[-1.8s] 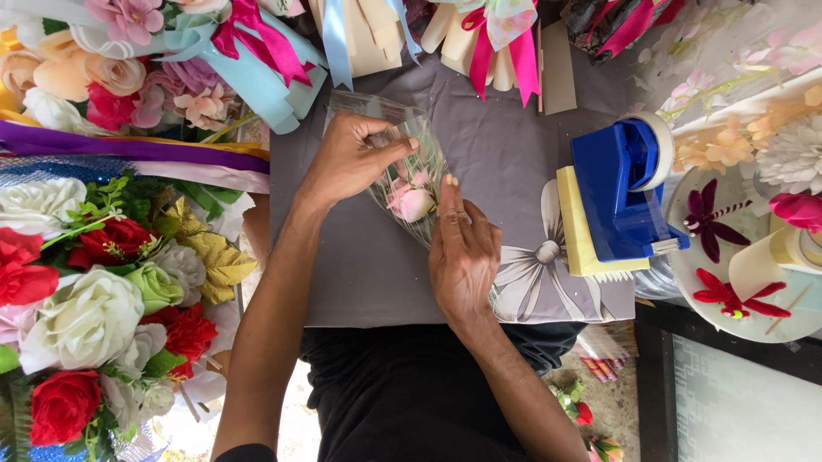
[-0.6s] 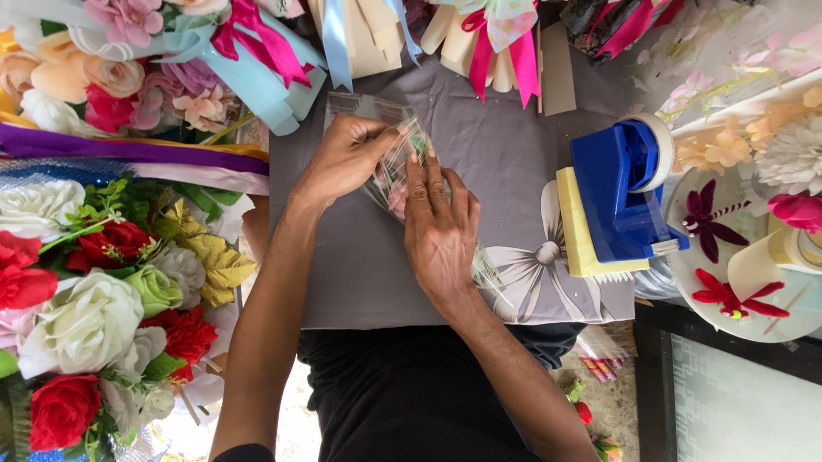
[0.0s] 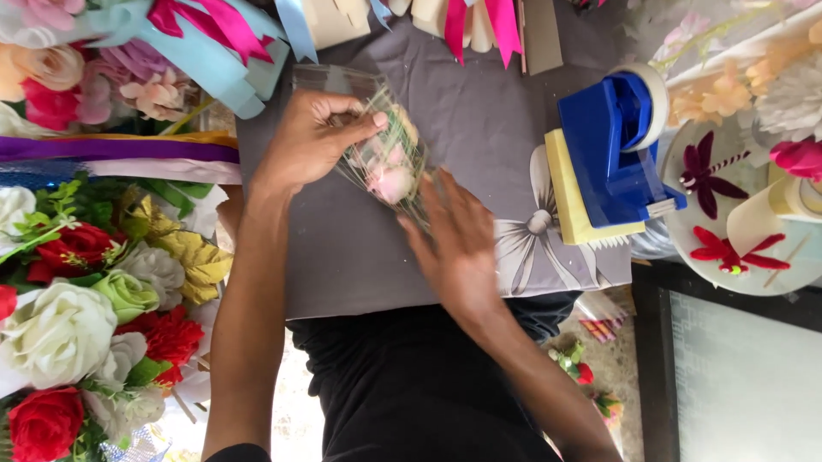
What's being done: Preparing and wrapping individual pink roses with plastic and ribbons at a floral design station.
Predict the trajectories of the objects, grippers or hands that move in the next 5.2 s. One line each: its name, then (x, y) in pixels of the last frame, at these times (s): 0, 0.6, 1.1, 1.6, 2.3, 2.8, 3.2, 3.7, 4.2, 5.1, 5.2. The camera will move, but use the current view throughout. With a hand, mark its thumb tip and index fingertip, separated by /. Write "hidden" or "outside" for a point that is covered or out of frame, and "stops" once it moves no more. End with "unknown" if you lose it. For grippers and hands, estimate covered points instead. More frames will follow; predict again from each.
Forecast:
pink rose bouquet in clear plastic cone: (396, 180) (403, 180) (407, 178) (411, 182) (414, 185) (411, 187) (410, 190) (410, 190) (412, 190) (420, 190) (421, 190)
left hand: (383, 119)/(376, 138) (379, 118)/(371, 141) (379, 116)/(373, 137) (379, 125)/(384, 130) (380, 127)/(378, 146) (384, 134)/(389, 113) (382, 146)/(384, 131) (374, 166)/(365, 109) (374, 157)/(364, 159) (380, 154)/(374, 154) (379, 151)/(375, 152)
right hand: (402, 215)/(420, 181) (499, 278)/(504, 248) (504, 272)/(509, 249) (503, 284)/(515, 259) (519, 252)/(507, 226) (501, 258)/(506, 234) (500, 256)/(506, 234) (501, 257)/(507, 234) (503, 256)/(509, 234) (502, 276)/(518, 244) (506, 273)/(519, 243)

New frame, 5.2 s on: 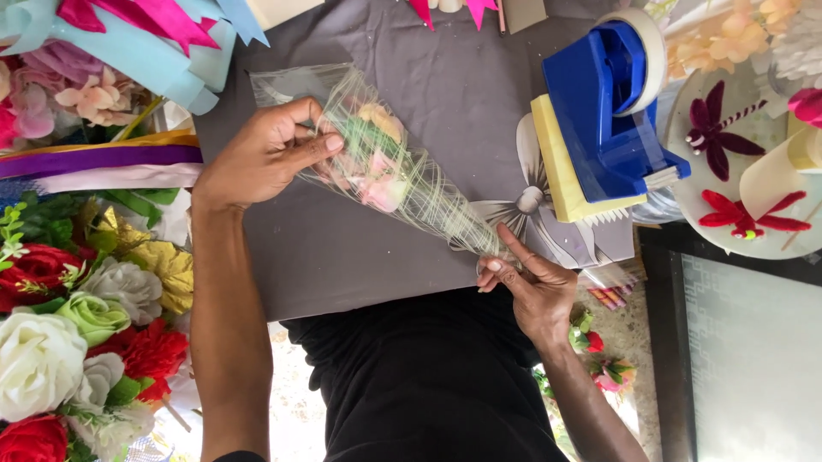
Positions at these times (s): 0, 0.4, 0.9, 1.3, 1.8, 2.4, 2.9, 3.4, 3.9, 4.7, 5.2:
left hand: (338, 143)/(334, 145) (342, 137)/(339, 140) (337, 136)/(337, 137) (334, 134)/(339, 133) (340, 124)/(338, 136) (339, 118)/(333, 133) (342, 121)/(337, 132) (343, 141)/(339, 138) (341, 129)/(342, 134) (341, 130)/(351, 121) (335, 135)/(348, 101)
right hand: (492, 262)/(504, 228) (490, 267)/(505, 233) (490, 265)/(505, 234) (494, 267)/(515, 238) (515, 263)/(510, 237) (496, 263)/(511, 232) (509, 256)/(499, 241) (503, 268)/(489, 264) (503, 270)/(503, 237) (489, 278)/(486, 246) (484, 283)/(481, 249)

